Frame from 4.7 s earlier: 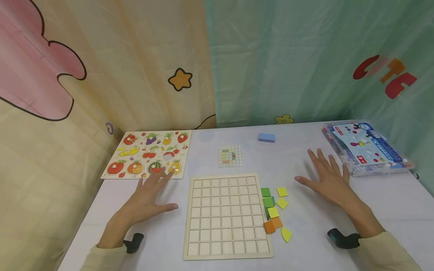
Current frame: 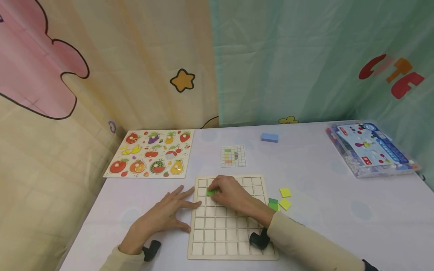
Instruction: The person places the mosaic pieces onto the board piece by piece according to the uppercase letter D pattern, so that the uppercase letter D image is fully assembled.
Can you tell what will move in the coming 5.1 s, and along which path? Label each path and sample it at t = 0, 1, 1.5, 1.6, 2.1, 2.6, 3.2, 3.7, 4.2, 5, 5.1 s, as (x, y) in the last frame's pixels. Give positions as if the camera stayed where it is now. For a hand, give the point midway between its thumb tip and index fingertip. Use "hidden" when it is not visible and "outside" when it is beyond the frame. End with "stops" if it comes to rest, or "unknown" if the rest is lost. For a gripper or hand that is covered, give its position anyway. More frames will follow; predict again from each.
light green square tile: (273, 206) (273, 206) (273, 208) (274, 207) (274, 203) (255, 198) (228, 192) (220, 191) stops
right hand: (208, 195) (264, 202) (272, 211) (271, 211) (270, 204) (250, 200) (225, 194) (218, 193) (221, 192) (254, 195) (259, 195)

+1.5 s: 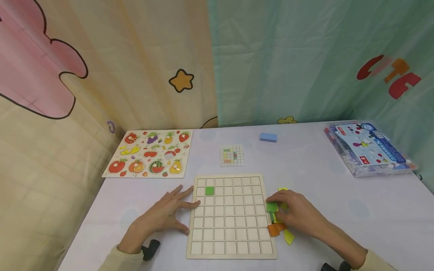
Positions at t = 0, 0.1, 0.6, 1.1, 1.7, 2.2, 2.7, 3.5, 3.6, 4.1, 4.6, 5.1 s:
light green square tile: (272, 207) (273, 207) (273, 202) (254, 197) (227, 192) (219, 191) stops
right hand: (270, 211) (270, 210) (269, 204) (249, 200) (224, 194) (217, 193) (220, 192) (253, 194) (258, 195) (280, 192) (284, 195) (279, 191)

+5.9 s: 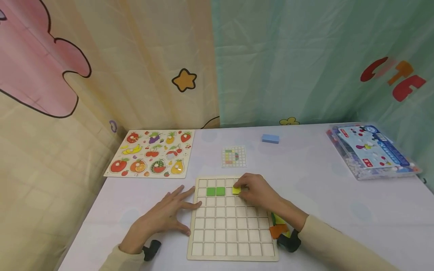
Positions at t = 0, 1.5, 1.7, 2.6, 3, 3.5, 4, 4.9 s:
right hand: (236, 191) (251, 196) (259, 201) (272, 221) (275, 224) stops

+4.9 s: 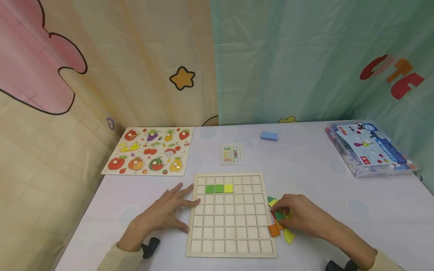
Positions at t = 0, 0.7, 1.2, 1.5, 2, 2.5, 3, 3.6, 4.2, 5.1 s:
dark green quarter-circle tile: (279, 215) (273, 210) (247, 199) (242, 198) stops
right hand: (274, 220) (269, 213) (243, 201) (238, 200) (234, 202) (243, 203) (271, 210) (273, 211) stops

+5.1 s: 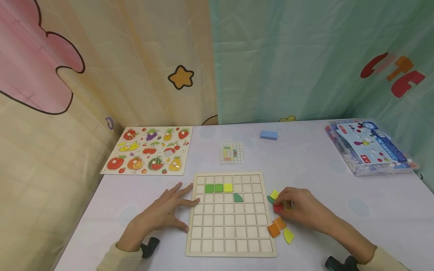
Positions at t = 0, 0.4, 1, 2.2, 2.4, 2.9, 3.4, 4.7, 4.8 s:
red square tile: (278, 209) (262, 206) (242, 209) (238, 207) stops
right hand: (275, 212) (259, 210) (239, 212) (240, 203) (246, 198) (262, 199) (271, 199) (270, 204) (270, 205)

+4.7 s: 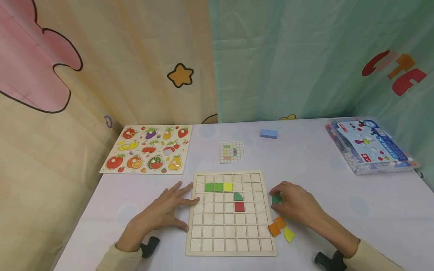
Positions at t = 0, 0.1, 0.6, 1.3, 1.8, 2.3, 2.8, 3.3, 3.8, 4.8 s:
dark green quarter-circle tile: (277, 199) (276, 200) (275, 201) (250, 216) (240, 218) stops
right hand: (270, 203) (270, 204) (271, 204) (245, 219) (236, 223) (237, 222) (237, 222) (239, 222) (248, 220) (283, 236)

